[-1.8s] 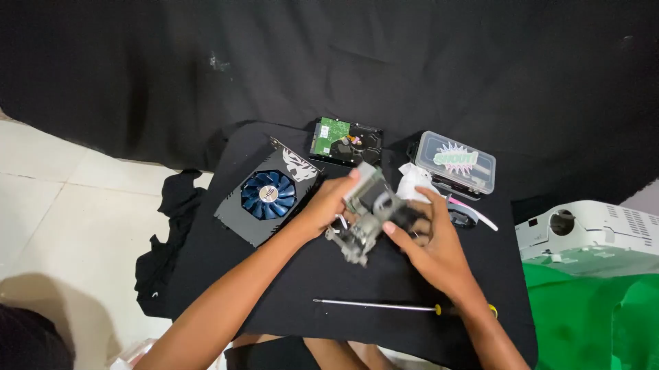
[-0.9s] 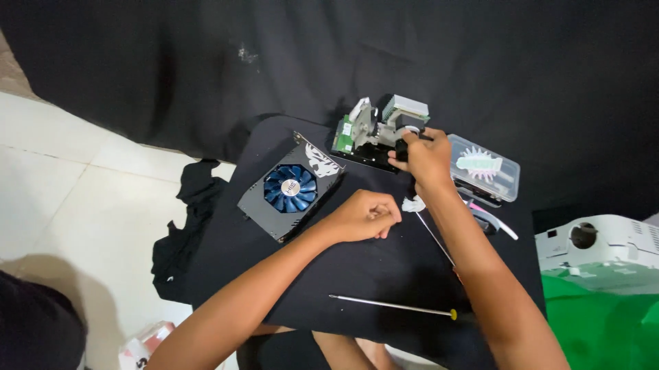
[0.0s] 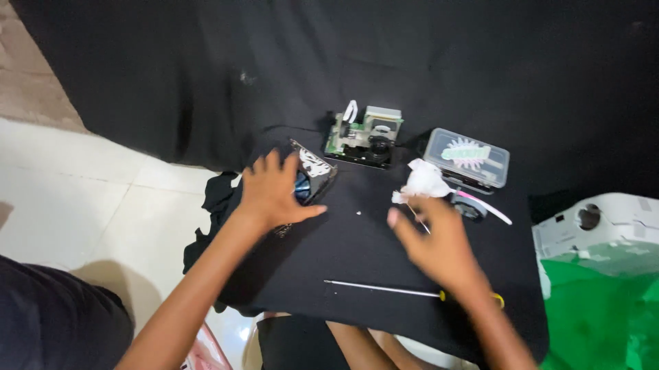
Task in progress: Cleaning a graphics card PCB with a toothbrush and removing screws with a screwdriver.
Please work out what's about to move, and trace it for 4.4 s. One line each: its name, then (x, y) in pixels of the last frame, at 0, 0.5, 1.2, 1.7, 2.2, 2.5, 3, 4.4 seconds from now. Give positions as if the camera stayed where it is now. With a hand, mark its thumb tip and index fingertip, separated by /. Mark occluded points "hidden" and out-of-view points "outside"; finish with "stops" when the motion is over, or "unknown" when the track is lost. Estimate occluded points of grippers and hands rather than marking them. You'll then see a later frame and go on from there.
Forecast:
graphics card: (299, 187) (305, 198) (350, 233) (360, 240) (362, 241) (362, 241) (354, 221) (347, 217)
pink and white toothbrush: (479, 202) (479, 202) (479, 202) (479, 202) (479, 202) (479, 202) (479, 202) (361, 237)
left hand: (323, 210)/(295, 157) (279, 191)/(286, 179) (360, 187)/(363, 203) (365, 201)/(370, 208) (367, 216)/(377, 208) (367, 211)/(376, 210) (352, 195)/(362, 191) (353, 190)/(344, 194)
right hand: (388, 214)/(403, 203) (423, 290)/(431, 272) (391, 224)/(398, 214) (400, 242)/(406, 237) (448, 261)/(453, 251) (442, 242)/(453, 236) (458, 255)/(461, 248) (372, 253)/(361, 238)

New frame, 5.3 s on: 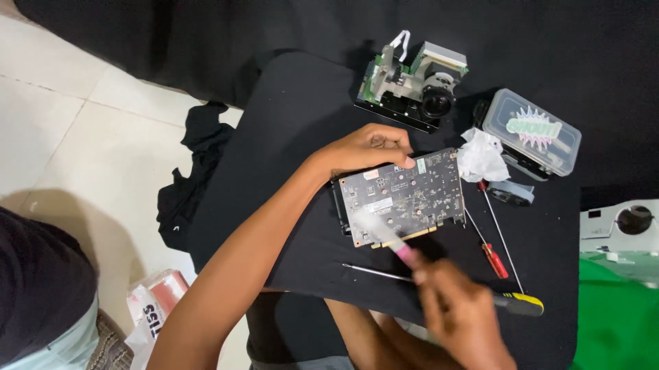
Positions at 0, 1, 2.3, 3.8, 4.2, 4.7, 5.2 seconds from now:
pink and white toothbrush: (403, 250) (425, 278) (470, 265) (465, 242) (444, 251) (462, 237) (442, 219)
left hand: (413, 163)/(396, 165) (414, 163)/(392, 165) (411, 163)/(410, 168) (409, 163)/(405, 169) (410, 162)/(403, 168) (409, 162)/(403, 169) (408, 150)/(402, 166)
right hand: (427, 280)/(407, 259) (434, 316)/(426, 289) (471, 303)/(469, 283) (468, 272)/(466, 253) (451, 284)/(443, 268) (464, 265)/(460, 245) (457, 254)/(442, 239)

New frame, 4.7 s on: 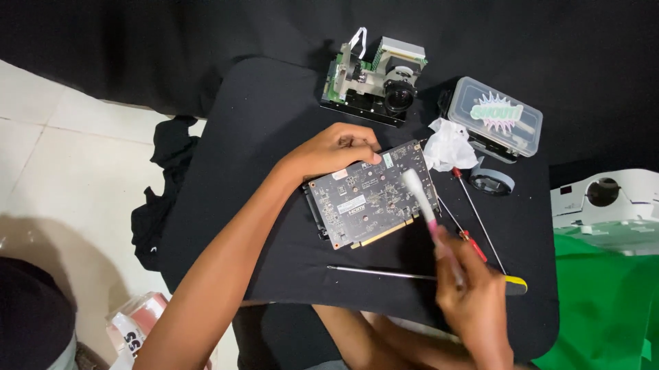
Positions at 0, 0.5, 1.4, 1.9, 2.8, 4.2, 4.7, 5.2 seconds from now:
pink and white toothbrush: (433, 227) (414, 211) (443, 185) (441, 194) (440, 196) (395, 216) (392, 199) (389, 181)
left hand: (377, 158)/(372, 166) (375, 146)/(371, 162) (376, 146)/(366, 164) (375, 145)/(368, 163) (376, 146)/(368, 162) (377, 145)/(371, 162) (371, 145)/(381, 156) (375, 150)/(384, 161)
right hand: (441, 255)/(435, 234) (433, 245)/(417, 231) (449, 207)/(444, 198) (450, 215)/(442, 202) (448, 217)/(439, 201) (406, 235)/(394, 215) (416, 221)/(390, 196) (412, 190)/(383, 182)

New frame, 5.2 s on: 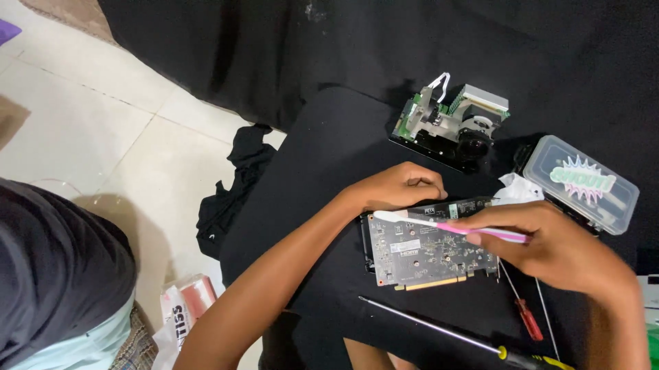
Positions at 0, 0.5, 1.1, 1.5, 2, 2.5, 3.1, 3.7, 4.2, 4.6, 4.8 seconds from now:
pink and white toothbrush: (449, 227) (441, 236) (443, 282) (453, 285) (457, 281) (466, 255) (449, 276) (477, 272) (499, 273) (515, 258) (521, 269)
left hand: (439, 192)/(446, 204) (444, 192)/(428, 207) (446, 193)/(425, 207) (447, 192)/(424, 205) (446, 192)/(426, 207) (448, 191)/(426, 206) (447, 190)/(424, 204) (446, 190)/(425, 204) (446, 190)/(423, 205) (446, 191)/(418, 197) (446, 191)/(418, 197)
right hand: (472, 241)/(442, 226) (459, 249)/(434, 229) (467, 286)/(442, 270) (475, 301)/(450, 290) (475, 291)/(451, 277) (482, 271)/(464, 251) (464, 286)/(442, 273) (495, 284)/(468, 265) (525, 288)/(497, 266) (535, 285)/(512, 264) (549, 291)/(523, 269)

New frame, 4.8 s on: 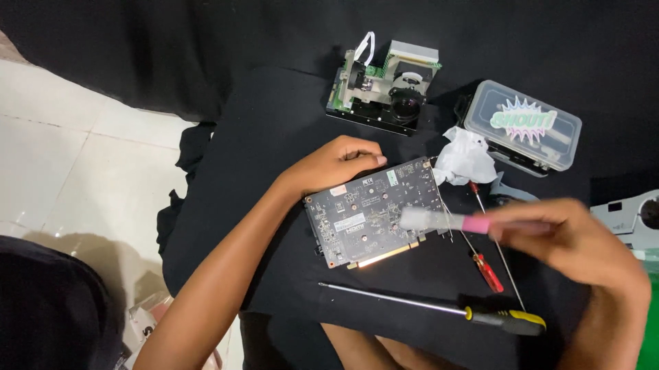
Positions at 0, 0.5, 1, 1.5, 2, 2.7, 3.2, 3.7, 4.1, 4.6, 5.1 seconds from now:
pink and white toothbrush: (476, 223) (501, 219) (505, 198) (456, 218) (419, 206) (364, 231) (376, 237) (405, 262) (436, 237) (458, 247) (485, 224)
left hand: (385, 159)/(356, 170) (386, 157)/(359, 171) (386, 158)/(362, 173) (385, 158)/(362, 174) (385, 158)/(360, 173) (385, 159)/(373, 179) (384, 158)/(369, 178) (385, 158)/(368, 178) (385, 158)/(365, 176) (385, 157)/(362, 176) (384, 158)/(360, 173)
right hand: (505, 239)/(478, 223) (525, 233)/(508, 211) (518, 210)/(504, 196) (474, 232)/(453, 213) (437, 223)/(421, 204) (383, 248)/(359, 224) (391, 248)/(369, 233) (423, 265)/(401, 258) (453, 242)/(436, 235) (475, 254)/(452, 244) (509, 238)/(490, 221)

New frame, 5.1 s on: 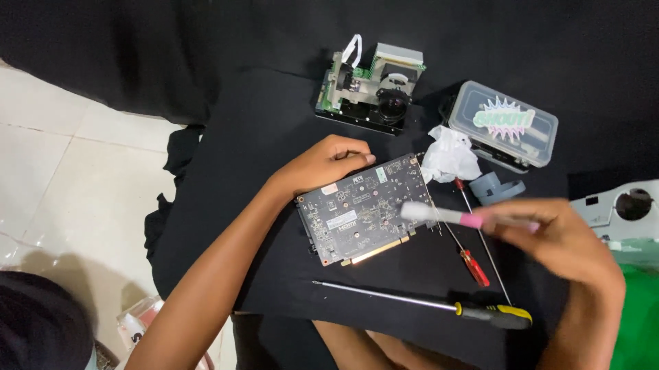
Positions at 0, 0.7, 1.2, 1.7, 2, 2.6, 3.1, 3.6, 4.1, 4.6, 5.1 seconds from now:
pink and white toothbrush: (471, 219) (483, 228) (489, 218) (490, 224) (490, 204) (480, 209) (461, 193) (430, 208) (428, 204) (442, 200) (439, 202)
right hand: (493, 231)/(475, 216) (497, 233)/(488, 231) (501, 222)/(497, 224) (507, 231)/(496, 228) (504, 211)/(499, 209) (498, 220)/(488, 206) (473, 205)/(467, 202) (445, 216)/(438, 203) (439, 212)/(428, 208) (453, 210)/(445, 206) (451, 210)/(445, 207)

